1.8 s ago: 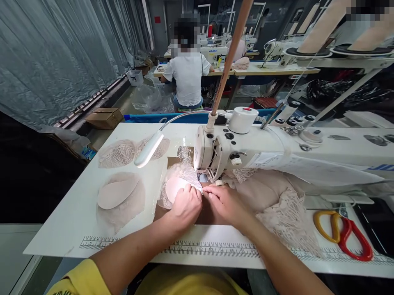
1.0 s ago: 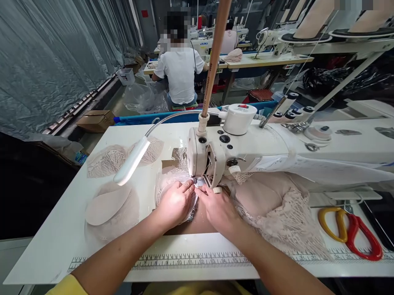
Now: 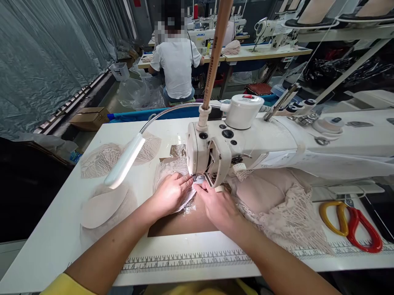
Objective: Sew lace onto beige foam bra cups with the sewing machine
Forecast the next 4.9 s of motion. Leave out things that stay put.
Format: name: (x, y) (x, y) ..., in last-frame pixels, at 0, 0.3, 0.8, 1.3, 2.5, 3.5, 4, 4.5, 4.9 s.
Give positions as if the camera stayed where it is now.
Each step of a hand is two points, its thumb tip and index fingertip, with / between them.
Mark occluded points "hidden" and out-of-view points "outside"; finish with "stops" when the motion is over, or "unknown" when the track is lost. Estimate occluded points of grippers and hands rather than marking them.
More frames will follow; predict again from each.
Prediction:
beige foam bra cup with lace: (175, 185) (173, 181) (173, 179) (178, 231) (178, 211) (167, 206) (168, 203) stops
left hand: (189, 189)/(192, 187) (189, 187)/(192, 183) (184, 185)/(190, 174) (173, 222)/(188, 222) (183, 197)/(195, 182) (182, 207)/(182, 212) (188, 216)/(197, 211) (189, 217)/(196, 215) (190, 210)/(196, 204)
right hand: (208, 196)/(195, 186) (209, 197)/(194, 185) (210, 189)/(200, 181) (216, 185)/(211, 186) (207, 194)/(195, 185) (211, 221)/(197, 215) (212, 222)/(197, 214) (215, 221)/(199, 214) (217, 218)/(200, 211)

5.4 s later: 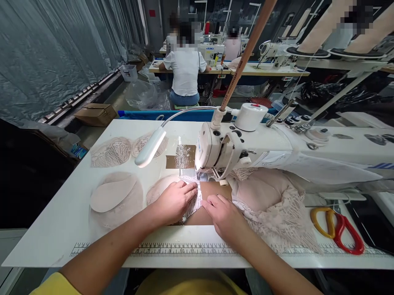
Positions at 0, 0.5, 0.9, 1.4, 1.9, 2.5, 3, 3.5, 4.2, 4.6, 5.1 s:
beige foam bra cup with lace: (174, 195) (174, 180) (173, 176) (172, 172) (177, 189) (179, 197) (178, 192) (179, 191) (180, 191) (180, 192) (181, 187)
left hand: (189, 199)/(199, 190) (187, 186)/(198, 178) (188, 188)/(199, 184) (187, 182)/(198, 176) (184, 183)/(181, 185) (193, 193)/(199, 186) (192, 190)/(198, 181) (170, 173)/(168, 180) (187, 190)/(187, 185) (187, 191)/(185, 190) (185, 183)/(185, 181)
right hand: (219, 211)/(205, 209) (213, 197)/(200, 192) (211, 194)/(198, 185) (212, 192)/(198, 182) (212, 188)/(201, 181) (211, 191)/(199, 184) (208, 192)/(199, 188) (199, 208)/(197, 207) (211, 197)/(203, 199) (211, 197)/(200, 195) (210, 192)/(198, 182)

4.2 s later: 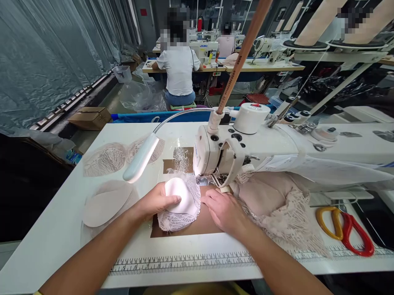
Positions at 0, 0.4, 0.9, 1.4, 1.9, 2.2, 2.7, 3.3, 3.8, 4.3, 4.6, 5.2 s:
beige foam bra cup with lace: (179, 199) (179, 199) (179, 194) (179, 190) (178, 184) stops
left hand: (186, 199)/(186, 192) (185, 199)/(183, 197) (183, 191)/(183, 187) (182, 186)/(182, 180) (179, 183)/(179, 176) (180, 188)/(179, 182) (172, 200)/(159, 206) (190, 193)/(194, 192) (194, 198)/(199, 191) (196, 197)/(199, 188) (195, 198)/(198, 190) (193, 200)/(193, 202)
right hand: (212, 203)/(203, 205) (212, 203)/(200, 201) (210, 197)/(198, 187) (210, 198)/(197, 188) (210, 200)/(195, 192) (210, 198)/(197, 191) (215, 197)/(201, 189) (212, 198)/(198, 189) (212, 198)/(198, 189) (212, 196)/(199, 186) (212, 197)/(201, 189) (207, 203)/(198, 202)

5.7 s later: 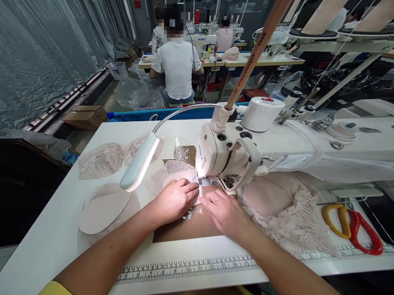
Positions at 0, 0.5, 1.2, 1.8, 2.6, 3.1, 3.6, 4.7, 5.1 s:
beige foam bra cup with lace: (179, 184) (179, 182) (179, 179) (174, 172) (165, 163) stops
beige foam bra cup with lace: (105, 212) (105, 212) (105, 212) (105, 212) (105, 212) (97, 210) (191, 242) (191, 217) (186, 211)
left hand: (197, 198)/(199, 193) (197, 207)/(201, 198) (197, 203)/(201, 196) (192, 191)/(195, 180) (144, 156)/(140, 151) (111, 194)/(102, 190) (185, 223)/(192, 203) (196, 206)/(200, 188) (193, 202)/(201, 184)
right hand: (212, 205)/(201, 203) (213, 194)/(202, 185) (212, 201)/(199, 193) (215, 199)/(199, 190) (213, 196)/(200, 190) (215, 196)/(200, 190) (208, 212)/(201, 210) (206, 204)/(201, 192) (205, 200)/(201, 190)

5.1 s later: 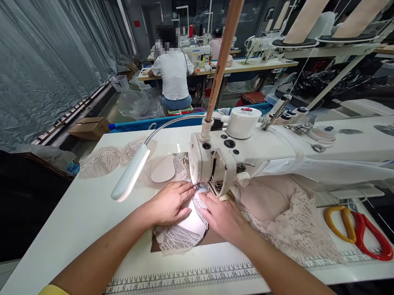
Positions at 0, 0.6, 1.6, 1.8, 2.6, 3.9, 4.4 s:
beige foam bra cup with lace: (182, 218) (175, 210) (173, 208) (174, 208) (175, 197) stops
left hand: (190, 209)/(198, 190) (194, 213)/(198, 204) (193, 208)/(200, 197) (191, 206)/(200, 196) (189, 200)/(197, 191) (190, 210)/(198, 198) (188, 211)/(197, 202)
right hand: (203, 207)/(199, 196) (209, 204)/(198, 200) (210, 203)/(198, 195) (209, 203)/(198, 194) (208, 201)/(197, 194) (211, 204)/(197, 197) (210, 205)/(198, 197)

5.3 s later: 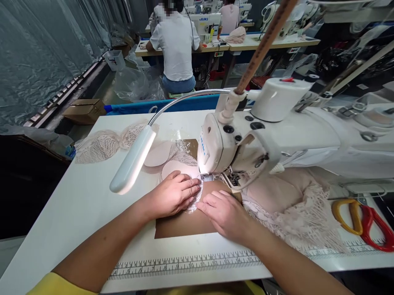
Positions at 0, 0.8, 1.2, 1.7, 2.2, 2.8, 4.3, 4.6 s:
beige foam bra cup with lace: (180, 184) (181, 184) (181, 181) (179, 178) (176, 177) (182, 196) (179, 185) (177, 176)
left hand: (195, 198)/(203, 190) (198, 195)/(204, 185) (197, 195)/(204, 189) (196, 188)/(204, 180) (195, 189)/(195, 177) (201, 198)/(204, 188) (192, 192)/(203, 184) (187, 185)/(200, 175)
right hand: (210, 209)/(199, 208) (214, 202)/(204, 203) (215, 197)/(201, 189) (216, 194)/(202, 184) (213, 192)/(203, 184) (214, 192)/(205, 189) (216, 200)/(204, 194) (212, 194)/(201, 183)

